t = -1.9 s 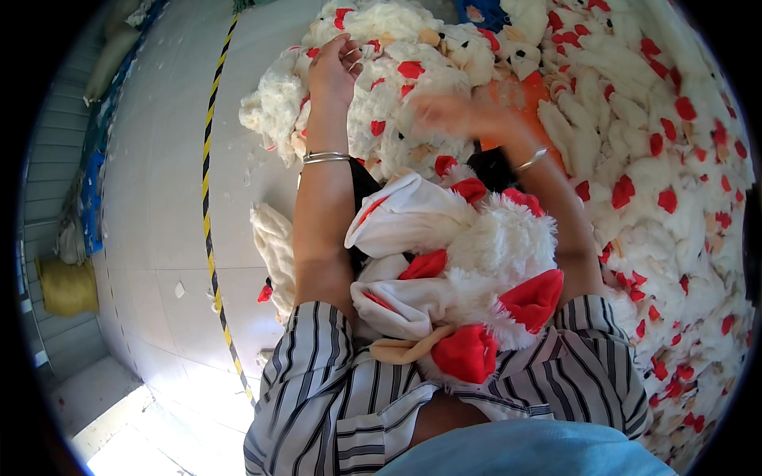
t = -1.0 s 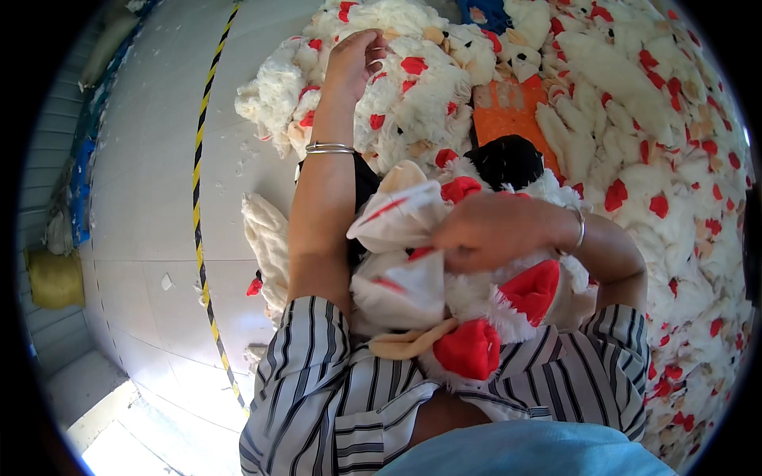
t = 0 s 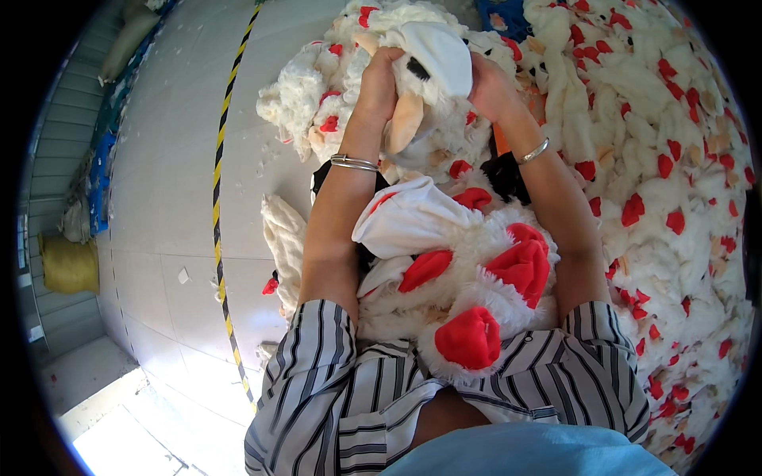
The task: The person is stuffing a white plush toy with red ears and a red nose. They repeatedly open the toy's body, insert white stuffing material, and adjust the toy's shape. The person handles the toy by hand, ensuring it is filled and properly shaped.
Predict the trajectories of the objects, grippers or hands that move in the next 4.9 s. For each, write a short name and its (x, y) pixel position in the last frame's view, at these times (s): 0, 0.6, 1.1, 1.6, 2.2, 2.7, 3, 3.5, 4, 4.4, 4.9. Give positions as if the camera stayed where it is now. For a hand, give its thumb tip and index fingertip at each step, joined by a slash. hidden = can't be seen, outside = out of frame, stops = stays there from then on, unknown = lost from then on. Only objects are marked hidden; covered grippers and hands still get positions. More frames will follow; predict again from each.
white plush lamb skin with red paws: (431, 89) (432, 129) (452, 95) (457, 97) (465, 102) (436, 102) (436, 101) (458, 106) (456, 91) (490, 73) (440, 85)
left hand: (401, 46)/(420, 42) (443, 61)/(447, 66) (439, 85)/(439, 74) (344, 43)/(348, 38) (443, 77)/(437, 71) (411, 49)/(417, 49) (426, 50)/(426, 57) (451, 88)/(439, 87) (439, 71)/(432, 61) (398, 45)/(399, 43) (318, 39)/(318, 28)
right hand: (455, 61)/(444, 56) (442, 106)/(432, 94) (494, 52)/(467, 58) (552, 46)/(537, 52) (538, 37)/(524, 37) (454, 80)/(451, 91) (439, 91)/(439, 110) (535, 42)/(521, 60) (496, 70)/(495, 52) (541, 60)/(542, 42) (497, 62)/(491, 64)

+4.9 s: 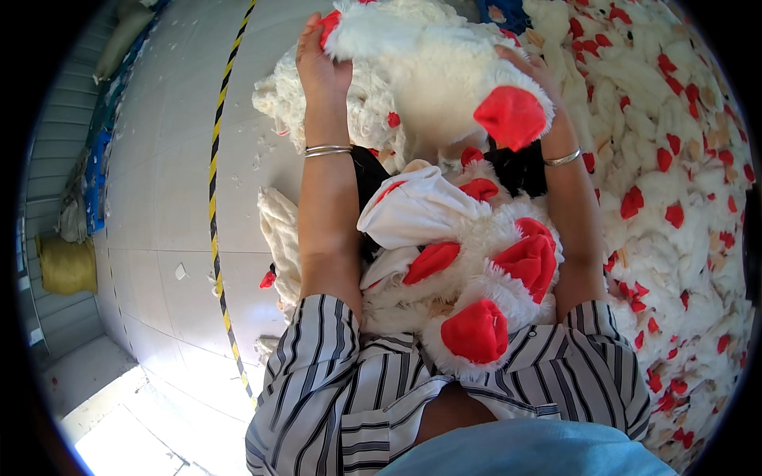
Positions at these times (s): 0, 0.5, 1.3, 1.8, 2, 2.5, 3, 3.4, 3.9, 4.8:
white plush lamb skin with red paws: (443, 74) (594, 46) hidden hidden hidden hidden hidden hidden hidden hidden
white plush lamb skin with red paws: (420, 208) (420, 208) (425, 195) (576, 117) (578, 96) (424, 73) (443, 98) (429, 112) (418, 91) (438, 102)
left hand: (318, 26)/(318, 15) (365, 23)/(375, 23) (404, 40)/(414, 41) (475, 105)/(484, 122) (479, 83)/(497, 99) (401, 39)/(422, 30) (405, 48)/(415, 44) (378, 41)/(379, 37) (292, 43)/(295, 45) (416, 42)/(399, 65)
right hand: (501, 53)/(495, 54) (607, 58)/(611, 60) (435, 178)/(437, 168) (608, 62)/(603, 48) (614, 1)/outside (424, 65)/(405, 57) (439, 50)/(432, 61) (455, 64)/(447, 60) (529, 44)/(522, 33) (462, 67)/(462, 49)

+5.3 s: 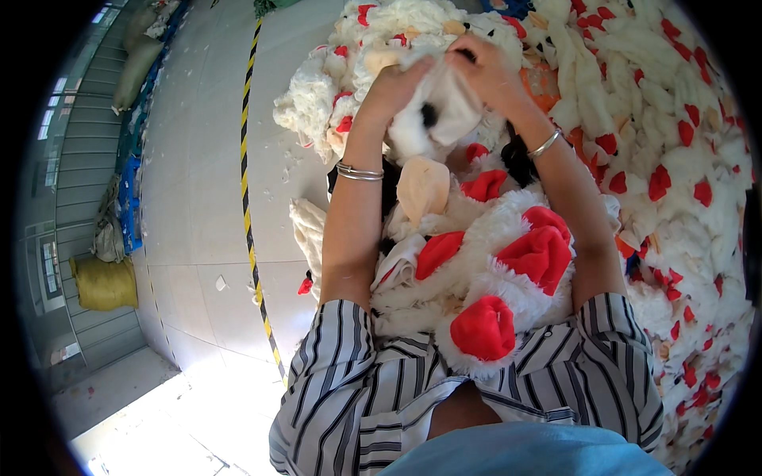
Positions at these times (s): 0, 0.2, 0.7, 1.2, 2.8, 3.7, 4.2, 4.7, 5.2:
white plush lamb skin with red paws: (437, 109) (448, 108) (435, 96) (429, 97) (449, 78) (488, 87) (484, 87) (452, 108) (461, 104)
left hand: (427, 60)/(421, 84) (439, 68)/(429, 88) (401, 47)/(411, 57) (410, 47)/(424, 49) (389, 42)/(405, 39) (470, 100)/(460, 60) (480, 98)/(483, 69) (435, 67)/(440, 64) (442, 68)/(451, 75)
right hand: (447, 60)/(451, 53) (465, 44)/(474, 44) (473, 43)/(476, 54) (445, 71)/(452, 57) (479, 40)/(475, 52) (517, 41)/(502, 45) (496, 40)/(479, 41) (467, 54)/(465, 49) (458, 74)/(471, 68)

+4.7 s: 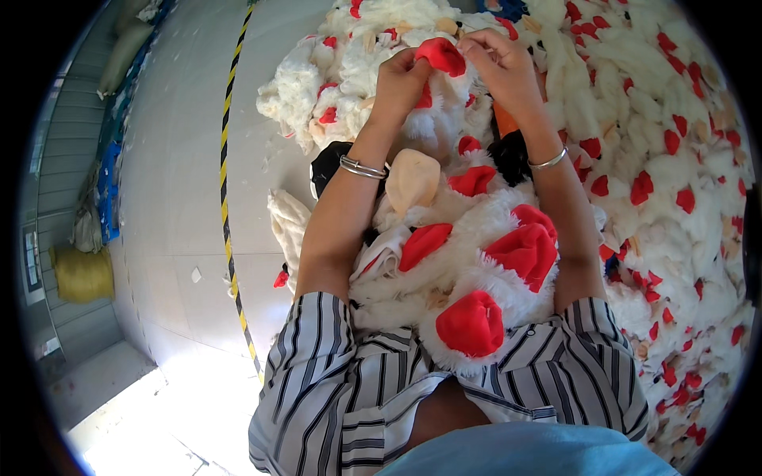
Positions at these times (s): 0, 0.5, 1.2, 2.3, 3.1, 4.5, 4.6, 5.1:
left hand: (429, 60)/(434, 57) (436, 62)/(444, 69) (436, 67)/(444, 70) (441, 67)/(446, 72) (452, 84)/(447, 86) (445, 70)/(441, 70) (438, 69)/(433, 69) (429, 67)/(429, 65)
right hand: (464, 49)/(462, 43) (452, 67)/(465, 63) (466, 67)/(466, 61) (452, 69)/(464, 79) (458, 78)/(459, 78) (461, 56)/(454, 45) (460, 61)/(454, 52) (465, 63)/(467, 56)

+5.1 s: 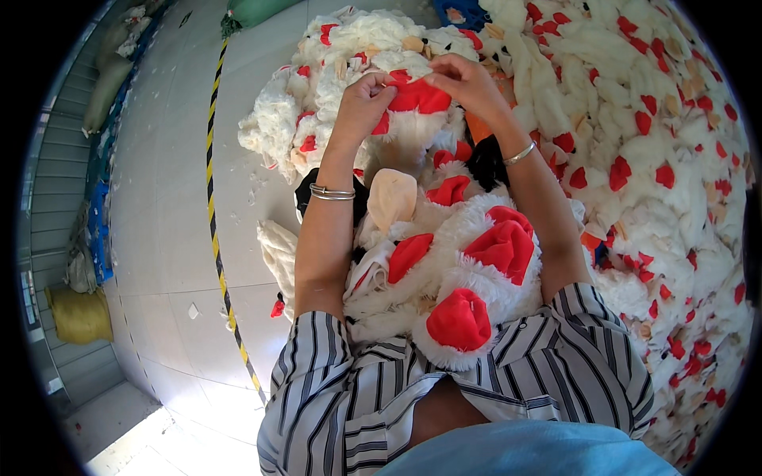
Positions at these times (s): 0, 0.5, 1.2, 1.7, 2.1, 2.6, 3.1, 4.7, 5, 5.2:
white plush lamb skin with red paws: (417, 125) (401, 126) (412, 123) (413, 124) (413, 128) (415, 128) (416, 129) hidden hidden hidden
left hand: (396, 89)/(396, 87) (369, 73)/(374, 62) (361, 73)/(369, 60) (389, 82)/(395, 83) (392, 81)/(396, 83) (398, 83)/(403, 81) (400, 90)/(400, 93) (340, 60)/(357, 60) (351, 61)/(365, 62) (371, 68)/(387, 72)
right hand: (428, 80)/(430, 73) (416, 97)/(416, 89) (421, 77)/(418, 84) (422, 70)/(418, 73) (403, 87)/(412, 82) (413, 84)/(410, 78) (414, 91)/(412, 84) unknown

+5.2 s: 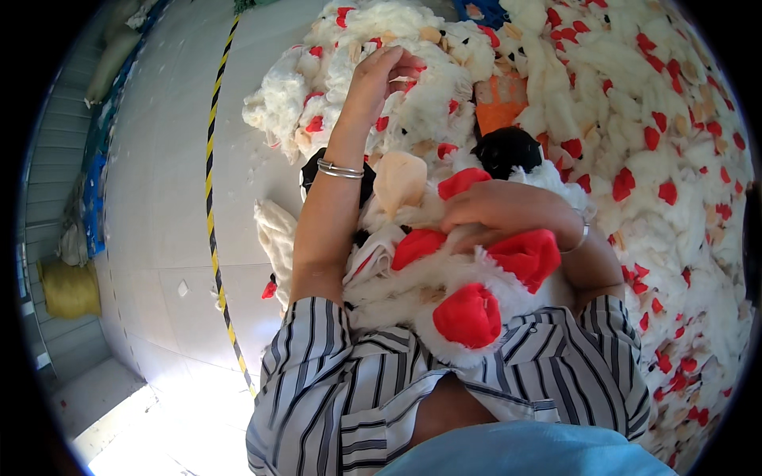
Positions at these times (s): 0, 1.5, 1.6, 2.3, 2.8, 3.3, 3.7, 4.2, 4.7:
white plush lamb skin with red paws: (491, 271) (497, 69) (471, 54) (430, 103) (462, 84) (454, 109) (422, 94) (420, 82) (419, 92)
left hand: (395, 50)/(409, 56) (362, 31)/(395, 24) (382, 32)/(399, 28) (417, 70)/(410, 46) (343, 51)/(347, 45) (413, 90)/(417, 62) (352, 48)/(353, 46) (302, 55)/(306, 47) (390, 58)/(392, 59)
right hand: (466, 259)/(451, 227) outside outside (421, 68)/(409, 65) (483, 29)/(470, 27) (459, 46)/(444, 45) (473, 41)/(460, 35) (512, 30)/(495, 24) (466, 28)/(453, 29)

